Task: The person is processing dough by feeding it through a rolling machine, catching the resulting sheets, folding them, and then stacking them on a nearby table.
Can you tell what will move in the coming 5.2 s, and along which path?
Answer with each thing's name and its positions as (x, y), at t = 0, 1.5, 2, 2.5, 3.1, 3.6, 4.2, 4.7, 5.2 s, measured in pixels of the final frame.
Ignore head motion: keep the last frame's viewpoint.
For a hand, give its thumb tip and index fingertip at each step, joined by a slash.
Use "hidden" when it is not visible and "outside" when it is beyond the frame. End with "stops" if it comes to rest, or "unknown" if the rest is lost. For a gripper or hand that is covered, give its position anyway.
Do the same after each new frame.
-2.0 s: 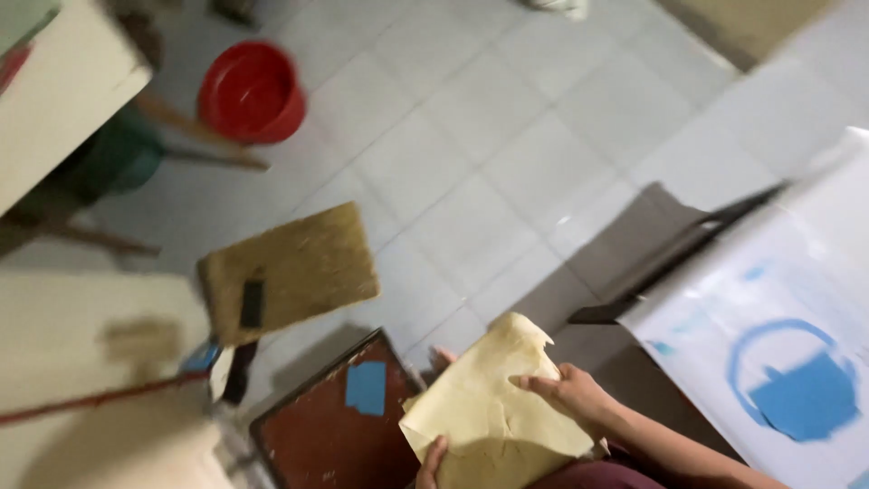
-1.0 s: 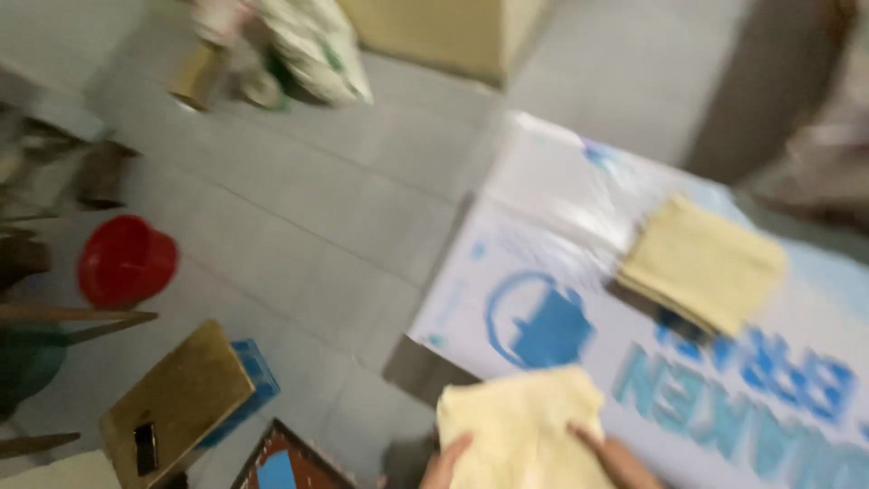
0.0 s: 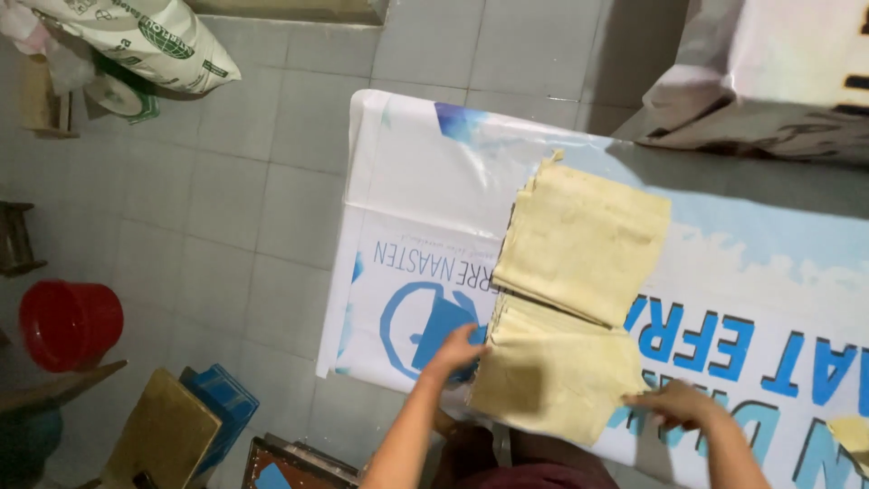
torn piece of dough sheet: hidden hidden (540, 354) (518, 451) (547, 405) (586, 294) (572, 275) (559, 279) (567, 279)
left hand: (492, 344)/(478, 325) (517, 274)/(481, 247) (507, 409)/(499, 385) (500, 429)/(503, 420) (557, 428)/(560, 431) (579, 283)/(575, 282) (567, 236)/(527, 210) (501, 285)/(502, 271) (510, 340)/(488, 328)
right hand: (616, 395)/(646, 413) (601, 292)/(648, 265) (580, 399)/(583, 380) (568, 469)/(547, 450) (532, 429)/(550, 357) (559, 322)/(563, 299) (559, 283)/(562, 289) (566, 339)/(571, 332) (568, 357)/(567, 356)

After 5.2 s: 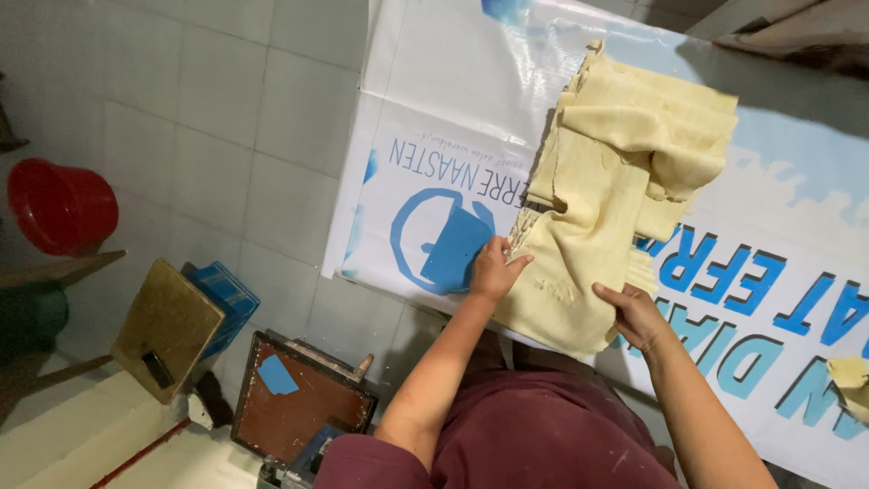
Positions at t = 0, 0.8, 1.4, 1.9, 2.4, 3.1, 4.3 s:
torn piece of dough sheet: (604, 204) (603, 215) (604, 203) (604, 199) (605, 194) (618, 170) (606, 163)
left hand: (530, 263)/(508, 249) (525, 288)/(502, 274) (557, 332)/(558, 323) (558, 338)/(541, 296) (558, 326)/(554, 319) (553, 299)/(537, 269) (589, 206)/(582, 216)
right hand: (593, 283)/(591, 282) (579, 325)/(576, 322) (551, 292)/(574, 311) (559, 296)/(566, 304) (566, 284)/(570, 288) (612, 244)/(631, 277) (635, 140)/(649, 112)

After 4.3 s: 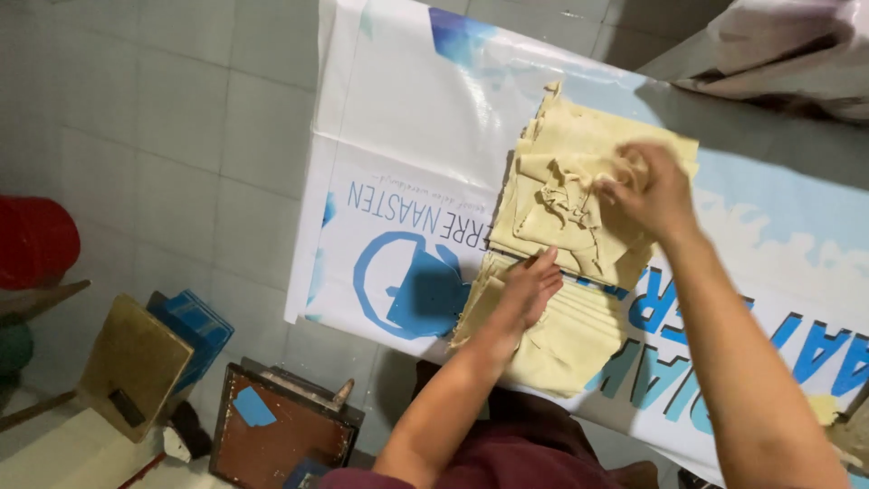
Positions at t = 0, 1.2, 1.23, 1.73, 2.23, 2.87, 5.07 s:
folded dough stack: (591, 183) (619, 258) (619, 270) (540, 353) (532, 343) (511, 347) hidden
torn piece of dough sheet: (570, 211) (625, 277) (625, 285) (549, 354) (541, 339) hidden hidden
left hand: (555, 251)/(551, 256) (559, 295)/(554, 267) (557, 306)/(550, 275) (506, 363)/(494, 319) (473, 329)/(460, 303) (379, 433)/(386, 434) outside
right hand: (598, 189)/(611, 160) (699, 236)/(702, 245) (696, 253)/(694, 257) (594, 354)/(587, 339) (597, 353)/(638, 349) (490, 350)/(511, 303) (116, 349)/(126, 337)

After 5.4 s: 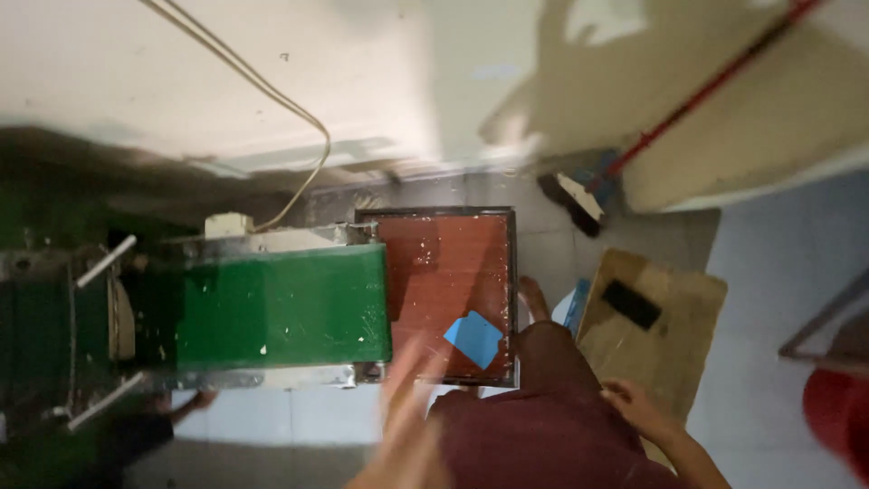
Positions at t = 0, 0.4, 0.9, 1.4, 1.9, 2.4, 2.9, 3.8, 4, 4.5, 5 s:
blue plastic dough scraper: (474, 338) (474, 338) (474, 338) (482, 339) (488, 333) (493, 200) (503, 211) (429, 257) (448, 266) (442, 270) (435, 275)
left hand: (481, 421)/(466, 338) (509, 449)/(498, 443) (536, 485)/(532, 480) (495, 347)/(476, 364) (491, 333)/(480, 352) (482, 341)/(471, 337) (456, 333)/(450, 325) (472, 329)/(466, 332) (484, 327)/(473, 329) (471, 337)/(471, 335) (466, 336)/(465, 334)
right hand: (604, 393)/(601, 383) (608, 386)/(606, 381) (574, 376)/(598, 380) (503, 335)/(506, 327) (493, 334)/(495, 321) (505, 216)/(504, 208) (513, 215)/(512, 209) (450, 255)/(451, 254) (469, 264)/(470, 259) (423, 276)/(416, 277) (447, 267)/(442, 274)

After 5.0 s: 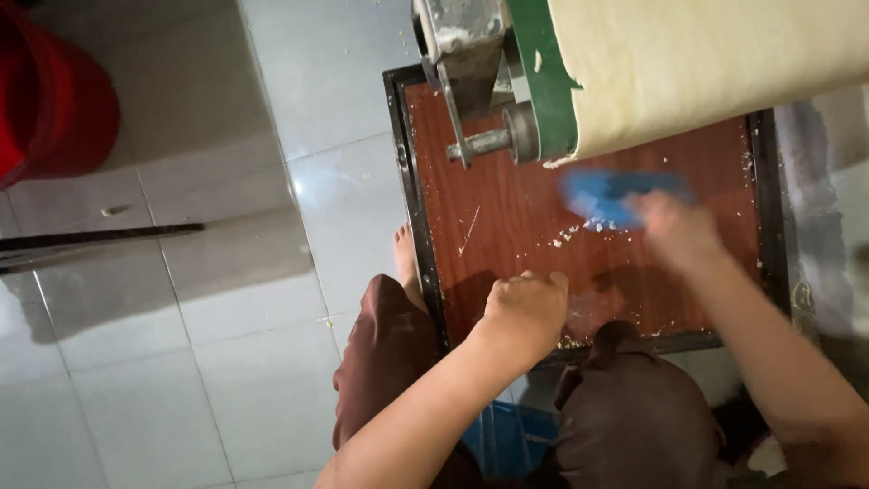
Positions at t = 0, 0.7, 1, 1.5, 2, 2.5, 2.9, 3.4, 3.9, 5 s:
blue plastic dough scraper: (618, 197) (621, 249) (581, 286) (521, 251) (600, 289) (571, 291) (591, 310) (551, 296) (570, 319) (568, 265)
left hand: (542, 302)/(546, 298) (555, 300)/(547, 272) (532, 283)/(522, 258) (478, 240)/(467, 224) (484, 251)/(478, 236) (478, 268)/(469, 249) (478, 343)/(472, 268) (537, 347)/(528, 278) (539, 310)/(537, 303) (510, 304)/(492, 267)
right hand: (643, 221)/(624, 211) (649, 282)/(642, 262) (612, 319)/(607, 293) (498, 274)/(500, 268) (624, 331)/(615, 299) (587, 316)/(593, 311) (586, 329)/(608, 317) (534, 315)/(555, 302) (562, 341)/(579, 319) (579, 264)/(592, 260)

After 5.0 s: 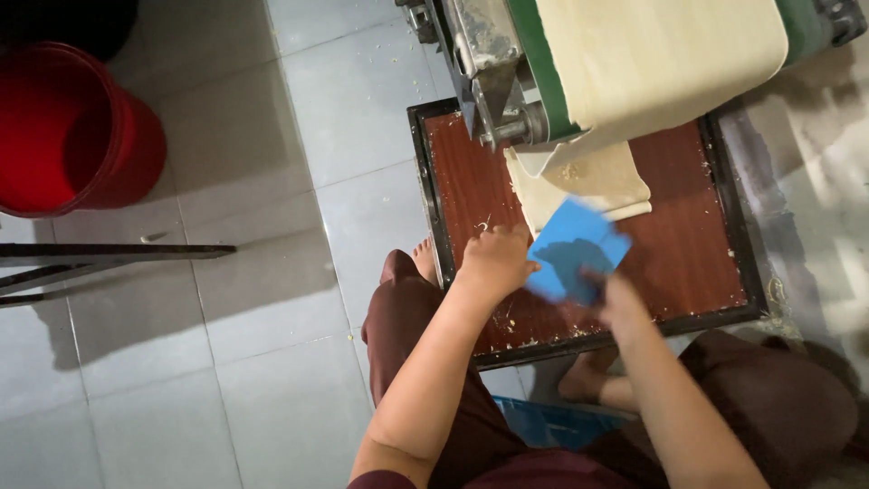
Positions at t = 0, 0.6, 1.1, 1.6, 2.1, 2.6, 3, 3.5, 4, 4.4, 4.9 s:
blue plastic dough scraper: (576, 251) (523, 295) stops
long rolled dough sheet: (631, 88) (631, 88) (649, 76) (664, 82) (657, 88) (642, 106) (669, 79) (660, 86) (649, 99) (645, 110) (638, 110)
left hand: (534, 269)/(516, 242) (528, 243)/(506, 227) (549, 191)/(521, 171) (599, 160)/(560, 127) (575, 161)/(559, 165) (594, 145)/(553, 143) (587, 170)/(554, 180) (602, 146)/(576, 118) (580, 195)/(536, 187) (558, 199)/(519, 182) (587, 167)/(549, 175)
right hand: (584, 254)/(595, 253) (634, 246)/(639, 231) (675, 159)/(718, 133) (727, 103)/(741, 98) (708, 114)/(721, 109) (577, 228)/(565, 228) (677, 166)/(708, 135) (714, 116)/(726, 110) (672, 161)/(676, 164) (649, 194)/(651, 197) (623, 206)/(643, 205)

